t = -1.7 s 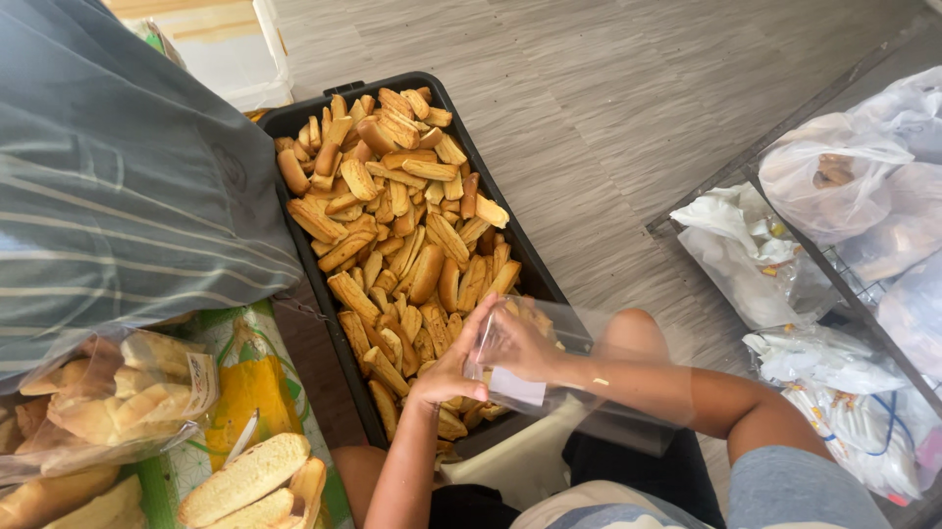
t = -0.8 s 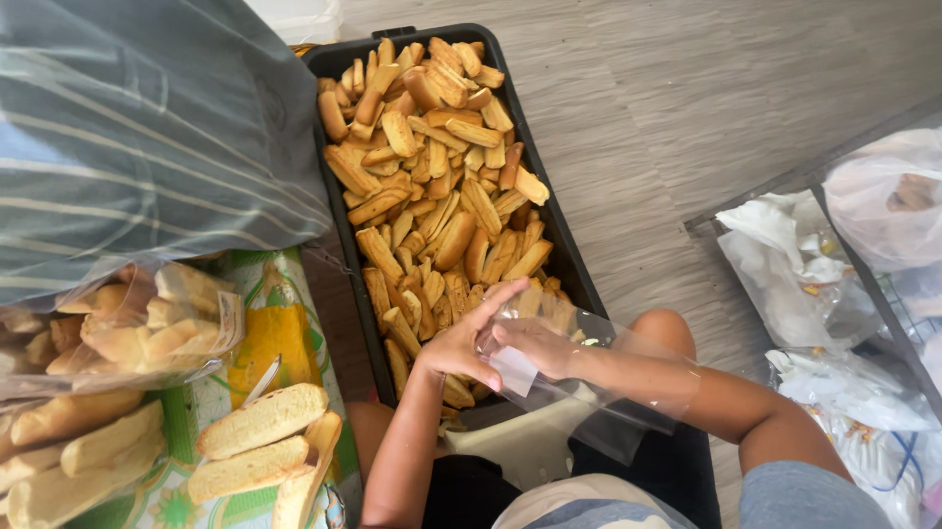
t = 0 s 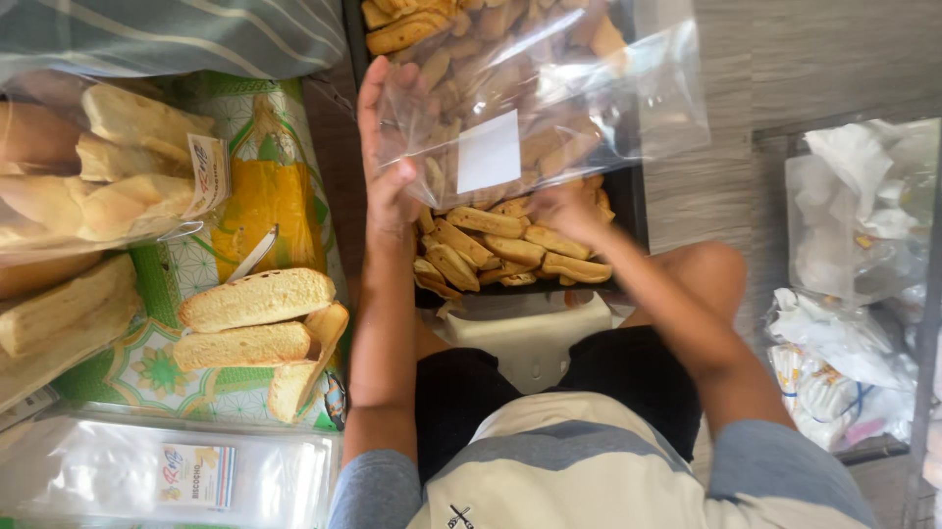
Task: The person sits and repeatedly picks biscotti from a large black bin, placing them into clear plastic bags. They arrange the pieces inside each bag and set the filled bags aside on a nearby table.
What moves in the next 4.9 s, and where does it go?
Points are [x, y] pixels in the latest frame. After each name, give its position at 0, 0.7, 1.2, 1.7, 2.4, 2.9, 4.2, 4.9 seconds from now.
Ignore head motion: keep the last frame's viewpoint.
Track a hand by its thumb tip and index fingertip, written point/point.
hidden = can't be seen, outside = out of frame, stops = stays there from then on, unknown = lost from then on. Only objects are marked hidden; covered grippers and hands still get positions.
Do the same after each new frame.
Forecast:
clear plastic bag with label: [537, 106] [532, 100] [529, 86] [526, 78] [528, 67] [529, 74] [516, 74] [527, 75]
handful of biscotti: hidden hidden hidden hidden hidden hidden [493, 213] [524, 204]
left hand: [414, 165]/[377, 66] [460, 156]/[401, 63] [446, 152]/[389, 67] [444, 148]/[391, 65] [445, 139]/[394, 61] [447, 141]/[397, 62] [438, 142]/[385, 64] [446, 144]/[395, 64]
right hand: [530, 191]/[530, 175] [448, 248]/[461, 233] [530, 226]/[522, 209] [514, 195]/[507, 160] [564, 138]/[539, 101] [551, 173]/[547, 119] [498, 226]/[476, 184] [540, 232]/[529, 183]

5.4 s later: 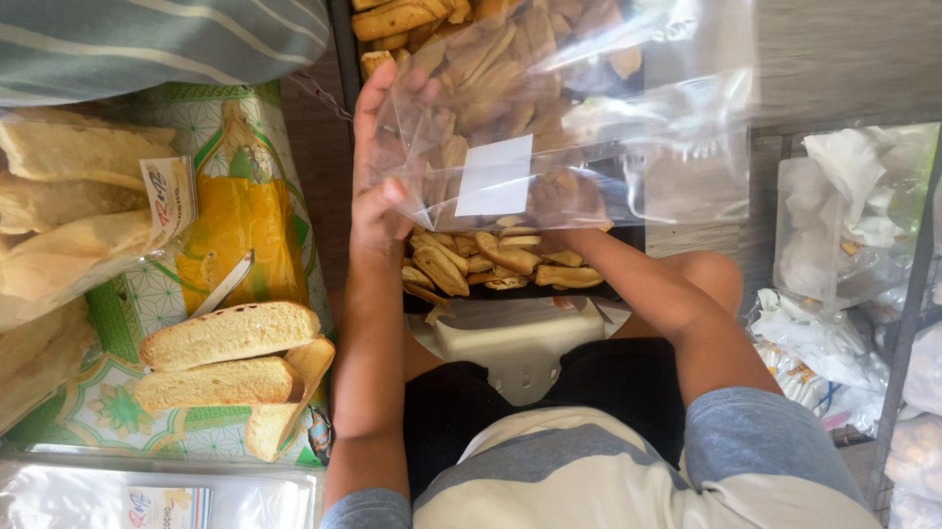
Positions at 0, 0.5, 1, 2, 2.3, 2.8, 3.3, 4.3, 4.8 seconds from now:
clear plastic bag with label: [559, 132] [528, 135] [551, 182] [593, 279] [648, 282] [581, 199] [552, 227] [528, 209] [531, 218]
handful of biscotti: [518, 228] [618, 221] [924, 195] [534, 305] [556, 301] [514, 183] [489, 199] [464, 190] [473, 195]
left hand: [401, 182]/[388, 71] [362, 166]/[423, 83] [407, 173]/[476, 120] [432, 249]/[497, 130] [343, 236]/[433, 116] [374, 185]/[471, 124] [371, 184]/[461, 130] [369, 178]/[431, 125] [368, 174]/[428, 125]
right hand: [532, 241]/[519, 187] [607, 242]/[593, 180] [922, 269]/[828, 113] [568, 327]/[534, 262] [599, 307]/[608, 283] [545, 279]/[580, 225] [520, 314]/[505, 293] [523, 250]/[512, 219] [523, 234]/[497, 199]

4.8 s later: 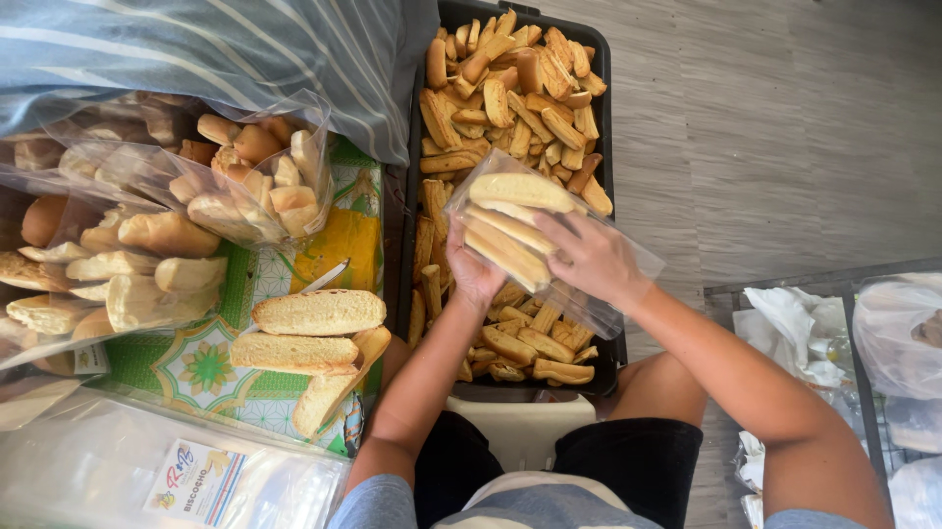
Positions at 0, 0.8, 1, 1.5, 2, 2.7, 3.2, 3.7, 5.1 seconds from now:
right hand: [545, 251]/[535, 216] [561, 263]/[540, 240] [550, 268]/[550, 240] [537, 286]/[536, 276] [538, 227]/[530, 212] [529, 247]/[532, 211] [540, 293]/[538, 264] [566, 235]/[555, 210] [606, 243]/[605, 226]

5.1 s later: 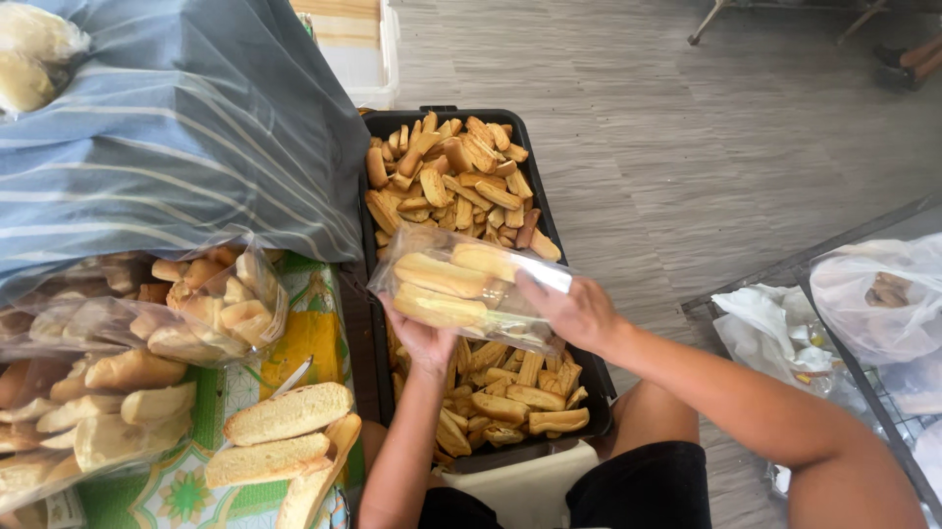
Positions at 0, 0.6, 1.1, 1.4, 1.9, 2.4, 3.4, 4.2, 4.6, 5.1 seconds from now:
clear plastic bag with label: [474, 288] [570, 318] [621, 363] [700, 400] [657, 378] [555, 342] [545, 337] [537, 339] [526, 324] [482, 267]
handful of biscotti: [449, 288] [527, 310] [585, 359] [653, 396] [610, 374] [520, 340] [494, 336] [493, 334] [483, 324] [457, 282]
left hand: [379, 295]/[423, 255] [453, 300]/[505, 268] [509, 362]/[554, 318] [581, 450]/[549, 301] [558, 411]/[542, 270] [477, 354]/[466, 257] [442, 343]/[445, 254] [441, 341]/[441, 253] [425, 333]/[428, 249] [399, 300]/[388, 238]
right hand: [529, 287]/[523, 272] [586, 307]/[584, 291] [636, 364]/[627, 334] [712, 419]/[705, 378] [642, 392]/[645, 352] [547, 361]/[538, 330] [535, 378]/[499, 368] [537, 359]/[518, 339] [542, 344]/[527, 341] [522, 380]/[524, 357]

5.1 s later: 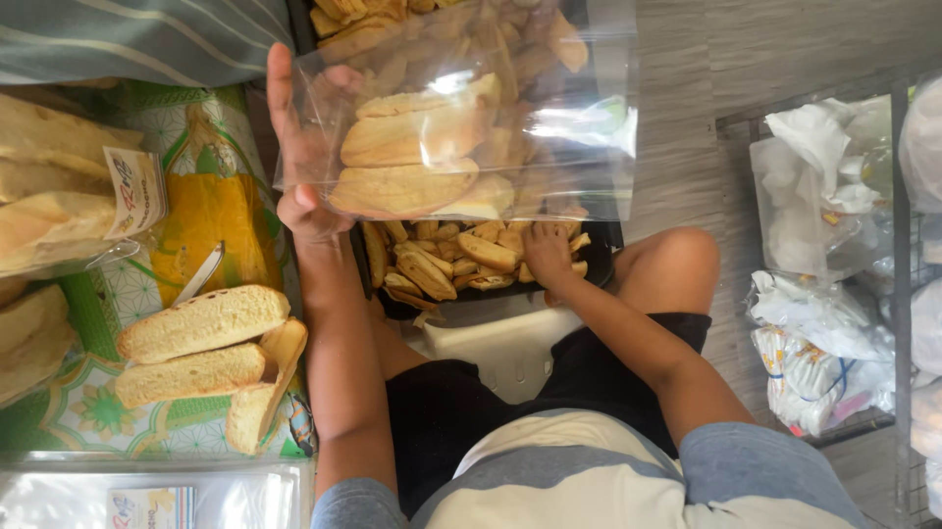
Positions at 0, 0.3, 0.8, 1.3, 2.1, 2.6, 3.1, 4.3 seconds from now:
clear plastic bag with label: [464, 121] [477, 116] [466, 101] [450, 79] [456, 97] [457, 101] [453, 92] [459, 107]
handful of biscotti: [419, 150] [424, 148] [418, 135] [403, 119] [407, 124] stops
left hand: [311, 196]/[283, 55] [320, 190]/[292, 55] [316, 175]/[288, 52] [301, 162]/[271, 42] [297, 167]/[274, 45] [297, 166]/[280, 51] stops
right hand: [517, 248]/[522, 220] [532, 192]/[531, 179] [500, 191]/[497, 181] [480, 169]/[478, 161] [485, 145]/[484, 137] [458, 280]/[472, 243] [492, 208]/[485, 173] [470, 193]/[467, 162]

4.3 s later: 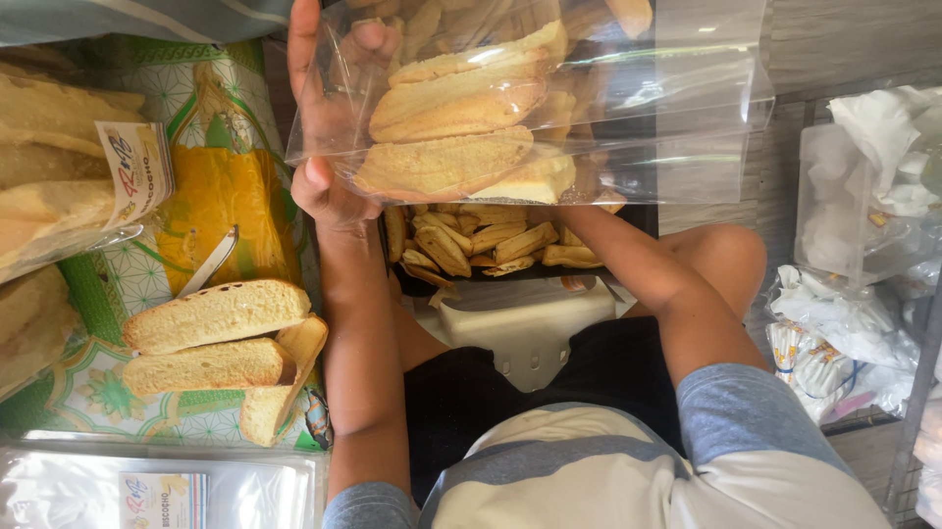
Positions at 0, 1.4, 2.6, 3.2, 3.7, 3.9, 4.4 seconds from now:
clear plastic bag with label: [530, 103] [512, 72] [515, 90] [512, 94] [511, 115] [522, 132] [526, 210]
handful of biscotti: [464, 125] [441, 132] [460, 136] [460, 140] [450, 162] [458, 177] [459, 224]
handful of biscotti: hidden hidden hidden hidden [710, 212] outside [732, 288]
left hand: [323, 170]/[305, 3] [290, 169]/outside [293, 173]/[304, 0] [291, 179]/[304, 4] [290, 180]/[329, 15] [307, 184]/[345, 24] [349, 230]/[380, 46]
right hand: [506, 175]/[505, 140] [396, 185]/[406, 149] [523, 262]/[526, 191] [507, 276]/[495, 198] [711, 237]/[675, 184] outside/[865, 190] [842, 281]/[662, 255]

